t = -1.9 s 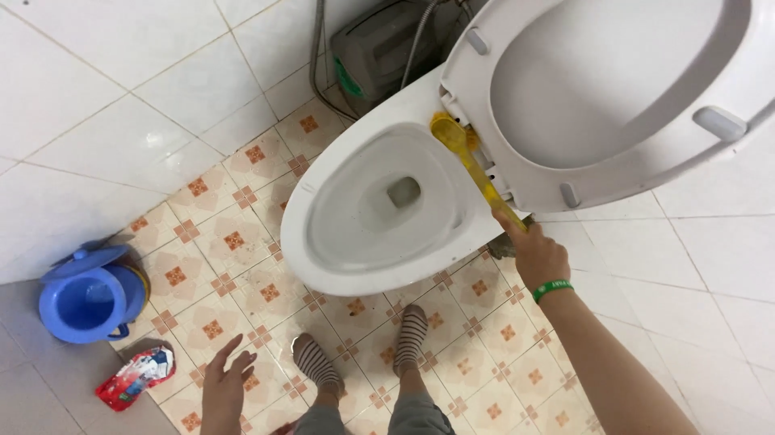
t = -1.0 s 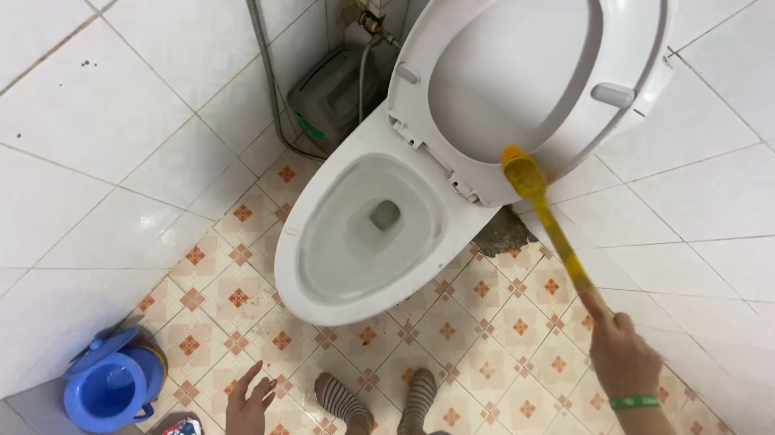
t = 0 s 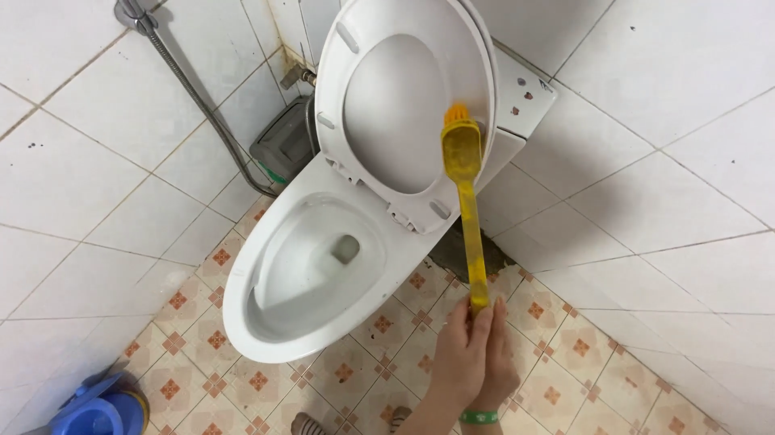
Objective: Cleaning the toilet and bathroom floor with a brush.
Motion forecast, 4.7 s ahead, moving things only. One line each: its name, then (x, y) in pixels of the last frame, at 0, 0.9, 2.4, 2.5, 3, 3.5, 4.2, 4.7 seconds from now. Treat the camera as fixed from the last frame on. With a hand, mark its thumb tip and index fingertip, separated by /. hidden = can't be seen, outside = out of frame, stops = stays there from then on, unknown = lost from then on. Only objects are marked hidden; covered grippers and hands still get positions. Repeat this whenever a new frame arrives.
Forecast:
yellow toilet brush: (470, 217) (457, 198) (457, 243) (445, 256) (382, 243) (393, 259) (302, 247) (259, 312)
left hand: (488, 310)/(490, 304) (449, 276)/(472, 253) (447, 316)/(472, 314) (441, 321)/(459, 322) (392, 268)/(409, 264) (391, 271)/(408, 279) (309, 265)/(329, 271) (268, 330)/(285, 335)
right hand: (471, 322)/(495, 307) (441, 319)/(457, 297) (463, 361)/(466, 333) (459, 367)/(458, 337) (416, 310)/(405, 275) (419, 326)/(408, 285) (321, 309)/(310, 271) (304, 368)/(291, 336)

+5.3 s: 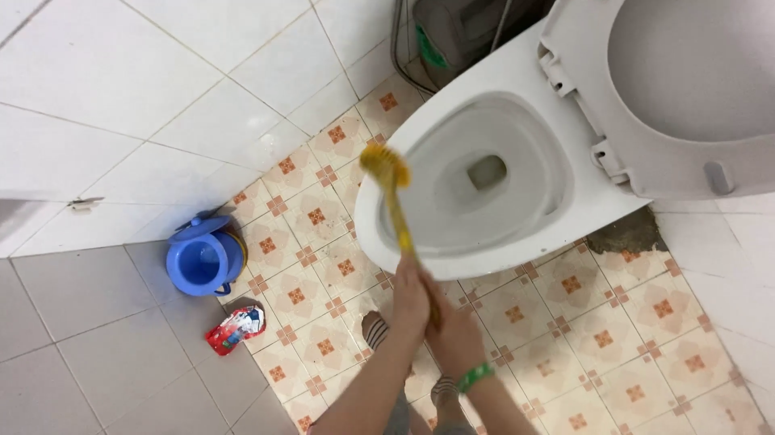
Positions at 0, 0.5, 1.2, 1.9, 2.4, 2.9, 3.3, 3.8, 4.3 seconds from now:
yellow toilet brush: (400, 224) (479, 171) (457, 169) (409, 262) (420, 240) (524, 260) (553, 239) (505, 280) (619, 281)
left hand: (413, 254)/(414, 250) (487, 213)/(472, 224) (297, 314)/(302, 310) (303, 336)/(307, 330) (298, 344)/(303, 336) (280, 340)/(284, 334) (265, 347)/(273, 341) (297, 315)/(306, 307) (447, 236)/(454, 226)
right hand: (426, 314)/(423, 269) (462, 271)/(484, 227) (431, 229)/(445, 218) (420, 327)/(434, 294) (418, 300)/(432, 274) (557, 324)/(562, 285) (590, 306)/(589, 262) (538, 351)/(547, 306) (587, 371)/(622, 346)

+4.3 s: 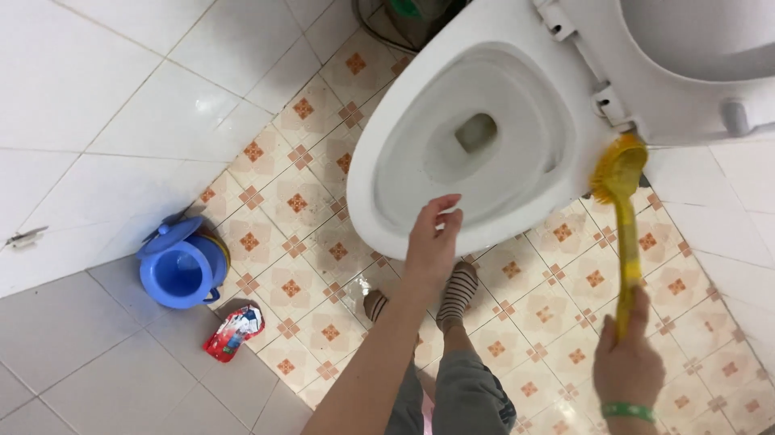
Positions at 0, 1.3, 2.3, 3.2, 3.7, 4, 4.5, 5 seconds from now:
yellow toilet brush: (626, 230) (607, 107) (550, 94) (482, 157) (473, 160) (447, 161) (454, 157) (511, 187)
left hand: (456, 212)/(460, 198) (453, 292)/(459, 284) (417, 288)/(424, 280) (381, 315)/(386, 307) (371, 319)/(376, 311) stops
right hand: (602, 321)/(632, 291) (663, 200)/(643, 146) (640, 164)/(591, 133) (471, 175)/(486, 161) (459, 177)/(469, 169) (429, 188)/(452, 174) (430, 193)/(451, 171) (557, 249)/(528, 205)

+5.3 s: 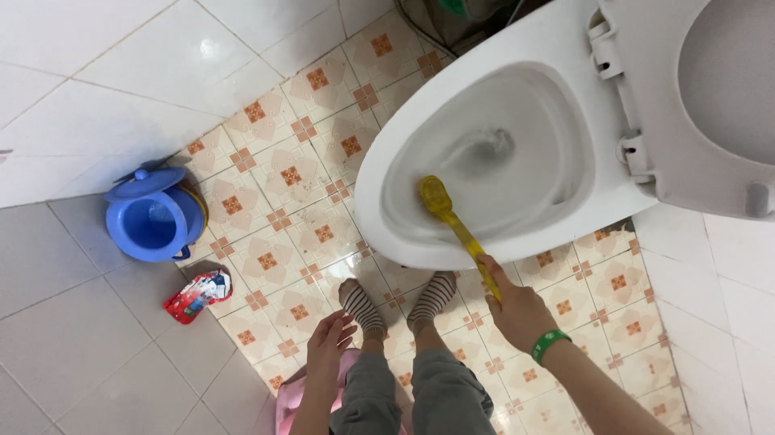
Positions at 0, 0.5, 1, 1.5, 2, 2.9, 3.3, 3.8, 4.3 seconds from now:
yellow toilet brush: (465, 237) (497, 213) (539, 188) (556, 214) (528, 173) (469, 219) (480, 157) (419, 211) (417, 232)
left hand: (338, 324)/(344, 316) (349, 324)/(354, 315) (351, 327)/(357, 320) (345, 335)/(350, 327) (331, 331)/(335, 322) (328, 343)/(334, 336) (327, 335)/(333, 330) (337, 335)/(343, 330) (348, 337)/(353, 333)
right hand: (494, 294)/(490, 250) (511, 276)/(509, 234) (580, 237)/(555, 197) (631, 249)/(584, 214) (564, 191)/(515, 171) (465, 260)/(475, 216) (434, 200)/(473, 177) (399, 269)/(429, 228) (407, 300)/(428, 252)

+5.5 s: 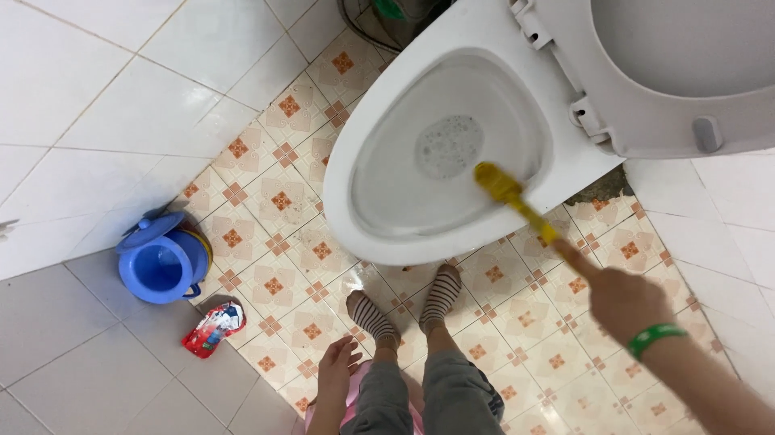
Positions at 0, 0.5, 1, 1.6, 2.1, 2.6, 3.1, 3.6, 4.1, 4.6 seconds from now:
yellow toilet brush: (540, 225) (562, 185) (559, 194) (425, 158) (389, 204) (401, 239) (462, 170) (467, 161) (457, 170) (483, 164)
left hand: (347, 345)/(353, 340) (333, 351)/(340, 345) (332, 345)/(338, 338) (343, 351)/(349, 344) (350, 348)/(355, 342) (365, 342)/(370, 336) (379, 345)/(381, 340) (370, 350)/(374, 346) (375, 351)/(380, 347) (364, 354)/(367, 350)
right hand: (601, 292)/(558, 237) (635, 232)/(588, 193) (635, 262)/(596, 211) (390, 215)/(430, 174) (372, 262)/(400, 212) (415, 303)/(418, 244) (445, 194)/(466, 168) (448, 173)/(464, 175) (439, 196)/(464, 168) (483, 195)/(488, 158)

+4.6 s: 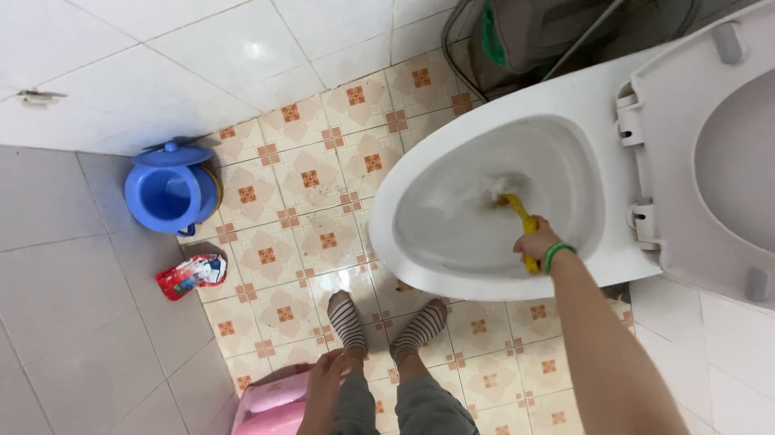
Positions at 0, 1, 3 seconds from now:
yellow toilet brush: (526, 221) (287, 174) (374, 165)
left hand: (342, 355)/(344, 352) (220, 303)/(234, 298) (260, 262)/(259, 257)
right hand: (517, 250)/(531, 218) (284, 214)/(296, 190) (360, 185)/(383, 179)

